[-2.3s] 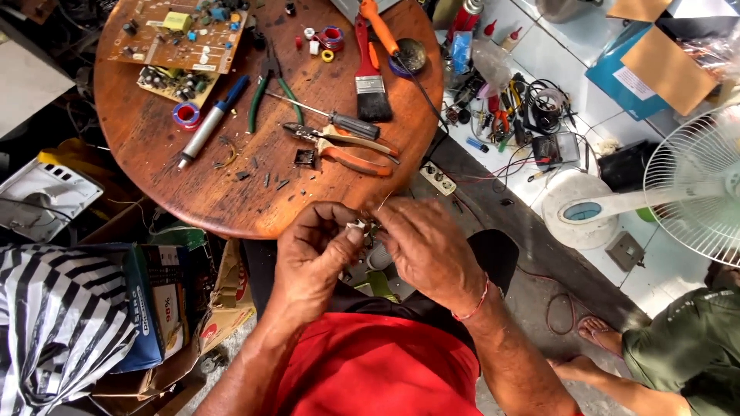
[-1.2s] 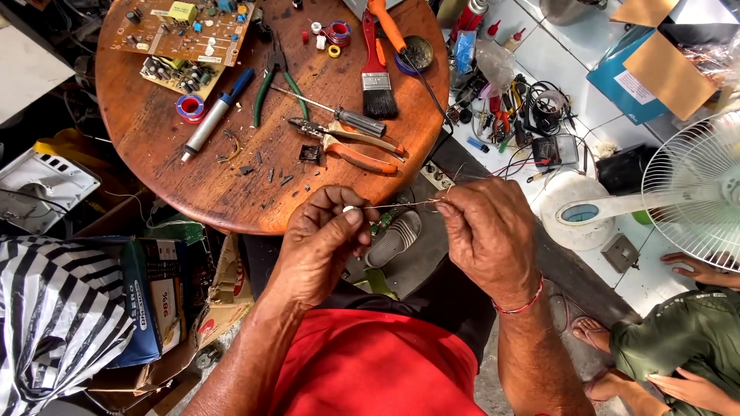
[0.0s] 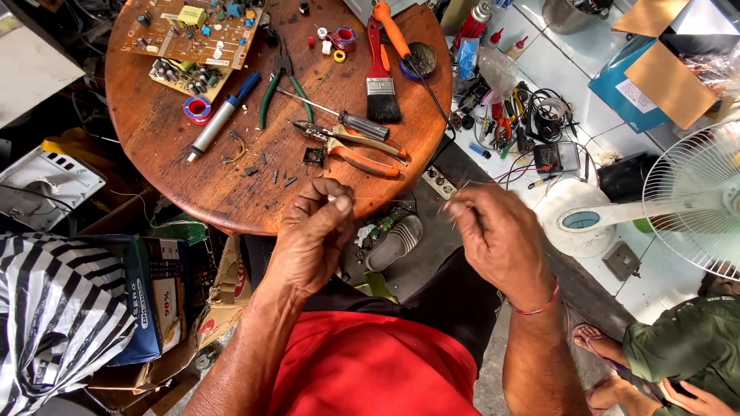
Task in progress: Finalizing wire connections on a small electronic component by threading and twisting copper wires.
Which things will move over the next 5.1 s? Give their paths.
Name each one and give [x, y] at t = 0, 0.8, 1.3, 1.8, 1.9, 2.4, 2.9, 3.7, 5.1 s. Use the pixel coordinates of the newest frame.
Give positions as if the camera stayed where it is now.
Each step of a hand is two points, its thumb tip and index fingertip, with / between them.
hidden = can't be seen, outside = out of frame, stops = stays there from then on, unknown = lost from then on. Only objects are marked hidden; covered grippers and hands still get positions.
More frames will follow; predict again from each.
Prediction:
small white coil bobbin: [335, 200] [354, 174] [358, 178] [340, 171] [337, 170] [337, 163] [341, 166] [347, 172] [367, 187]
thin copper wire bundle: [451, 201] [387, 179] [424, 171] [431, 170] [431, 170] [454, 161] [413, 230] [370, 237] [382, 179]
left hand: [341, 199]/[344, 191] [351, 175]/[355, 166] [352, 168]/[362, 159] [344, 169]/[347, 163] [348, 168]/[347, 157] [331, 153]/[340, 147] [339, 160]/[338, 150] [351, 180]/[343, 165] [371, 194]/[367, 176]
right hand: [455, 211]/[451, 211] [396, 183]/[396, 175] [430, 173]/[429, 173] [437, 169]/[440, 168] [438, 168]/[442, 167] [456, 160]/[463, 159] [421, 222]/[411, 233] [385, 244]/[377, 244] [390, 182]/[381, 166]

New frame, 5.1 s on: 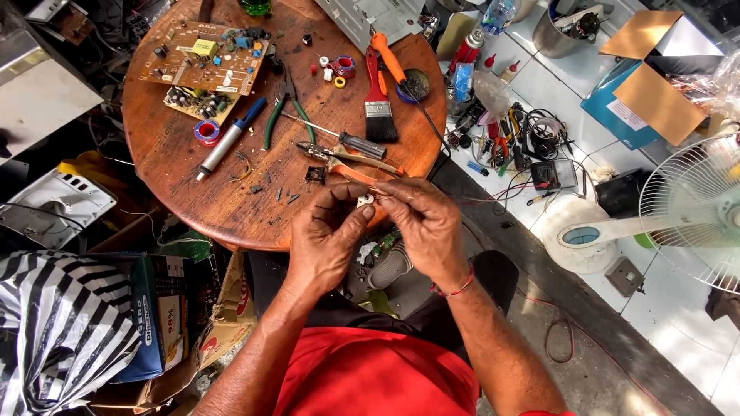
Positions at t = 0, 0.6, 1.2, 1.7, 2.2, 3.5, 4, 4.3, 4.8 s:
small white coil bobbin: [365, 202] hidden hidden hidden hidden [350, 218] [353, 220] [353, 220] hidden
thin copper wire bundle: [379, 194] [387, 201] [383, 161] [442, 155] hidden [388, 219] [385, 237] hidden hidden
left hand: [369, 208]/[366, 192] [372, 202]/[379, 191] [329, 176]/[336, 174] [366, 213]/[360, 211] [347, 210]/[341, 206] [368, 227]/[366, 199] [368, 229]/[366, 207] [378, 222]/[370, 203] [386, 227]/[397, 212]
right hand: [386, 197]/[378, 182] [396, 187]/[386, 181] [402, 144]/[396, 134] [443, 148]/[442, 134] [406, 192]/[402, 187] [377, 211]/[364, 206] [384, 210]/[377, 210] [385, 201]/[370, 197] [409, 192]/[387, 198]

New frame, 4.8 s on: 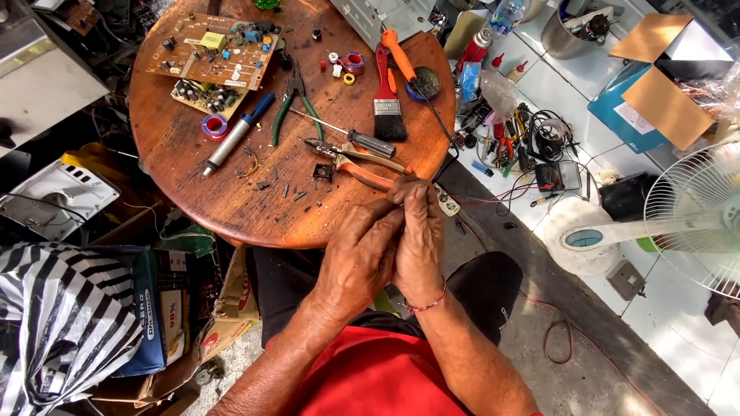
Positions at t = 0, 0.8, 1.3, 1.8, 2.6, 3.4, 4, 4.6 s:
small white coil bobbin: hidden hidden [372, 229] [362, 221] [368, 214] [354, 199] [357, 211] hidden
thin copper wire bundle: hidden hidden hidden hidden [397, 199] [416, 176] [446, 153] [448, 159]
left hand: [395, 226]/[407, 211] [395, 222]/[395, 210] [385, 232]/[381, 213] [372, 232]/[367, 208] [368, 215]/[369, 200] [348, 200]/[359, 194] [330, 204]/[348, 210] [358, 202]/[369, 204]
right hand: [419, 191]/[396, 196] [416, 160]/[399, 165] [408, 171]/[397, 155] [382, 222]/[377, 220] [419, 196]/[407, 201] [448, 168]/[431, 172] [481, 145]/[463, 150] [502, 131]/[483, 136]

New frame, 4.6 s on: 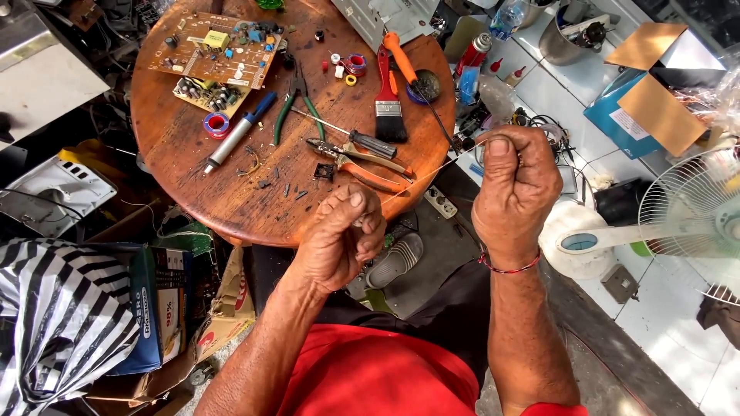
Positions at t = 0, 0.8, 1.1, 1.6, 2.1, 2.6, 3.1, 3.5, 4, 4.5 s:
thin copper wire bundle: [451, 161] [418, 209] [424, 207] [435, 205] [449, 201] [451, 200] [455, 200] [443, 202] [418, 201] [397, 200]
left hand: [361, 202]/[372, 204] [382, 198]/[389, 211] [371, 191]/[387, 197] [390, 211]/[387, 203] [377, 205]/[382, 193] [368, 209]/[378, 205] [356, 205]/[365, 207] [372, 214]/[381, 209] [371, 191]/[385, 201] [368, 200]/[369, 202]
right hand: [505, 134]/[487, 139] [486, 150]/[466, 159] [492, 160]/[475, 176] [512, 161]/[490, 176] [565, 147]/[538, 166] [586, 141]/[553, 162] [602, 138]/[568, 157] [580, 149]/[555, 152] [363, 233]/[363, 176] [408, 196]/[395, 204]

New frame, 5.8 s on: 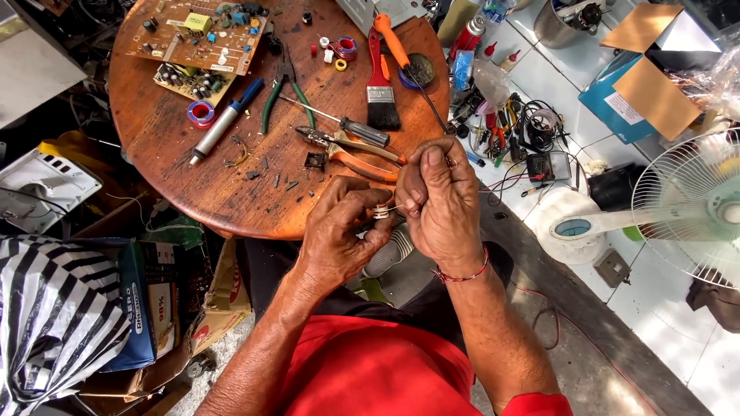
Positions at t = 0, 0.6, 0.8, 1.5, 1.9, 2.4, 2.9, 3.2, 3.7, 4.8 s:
small white coil bobbin: [380, 211] [368, 209] [363, 205] [340, 201] [346, 207] [348, 213] [341, 199] [343, 198] [341, 200] hidden
thin copper wire bundle: [399, 207] [401, 204] [400, 203] [397, 204] [396, 198] [402, 191] [409, 177] [412, 175] [416, 173] [409, 170]
left hand: [391, 215]/[388, 196] [384, 220]/[374, 189] [375, 214]/[369, 185] [355, 219]/[349, 189] [337, 207]/[361, 183] [337, 190]/[359, 191] [328, 207]/[353, 186] [328, 201]/[349, 175] [331, 192]/[343, 177] [346, 208]/[345, 207]
right hand: [430, 148]/[413, 161] [447, 147]/[432, 157] [449, 149]/[432, 157] [451, 148]/[435, 156] [457, 138]/[437, 144] [459, 124]/[441, 133] [498, 98]/[479, 107] [490, 97]/[471, 106] [493, 95]/[473, 105] [510, 88]/[489, 102]

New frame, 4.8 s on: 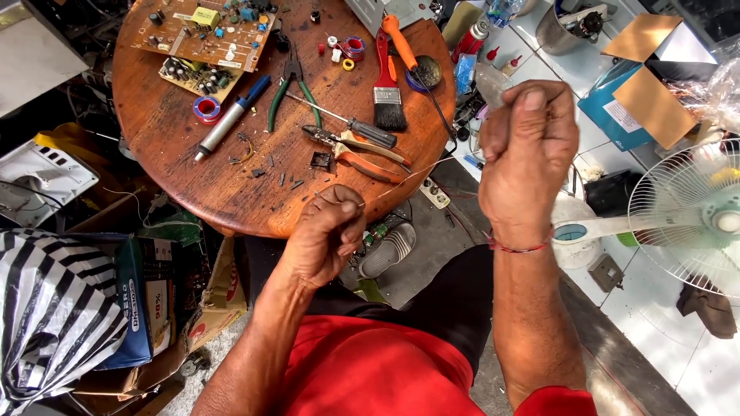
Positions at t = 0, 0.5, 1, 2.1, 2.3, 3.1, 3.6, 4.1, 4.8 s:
small white coil bobbin: hidden [345, 199] [328, 194] hidden hidden [366, 201] [358, 199] [356, 202] hidden
thin copper wire bundle: [422, 172] [386, 195] [357, 212] [376, 206] [380, 205] [401, 191] [399, 191] [413, 182] [425, 178]
left hand: [353, 209]/[353, 207] [370, 194]/[372, 187] [349, 189]/[354, 185] [362, 199]/[366, 197] [364, 194]/[368, 192] [359, 206]/[377, 184] [349, 203]/[361, 183] [346, 204]/[363, 183] [346, 196]/[354, 182]
right hand: [527, 94]/[504, 107] [381, 170]/[360, 176] [359, 203]/[359, 201] [407, 166]/[389, 176] [404, 167]/[386, 177] [444, 147]/[425, 153] [447, 149]/[429, 155] [464, 140]/[446, 143] [483, 130]/[464, 135]

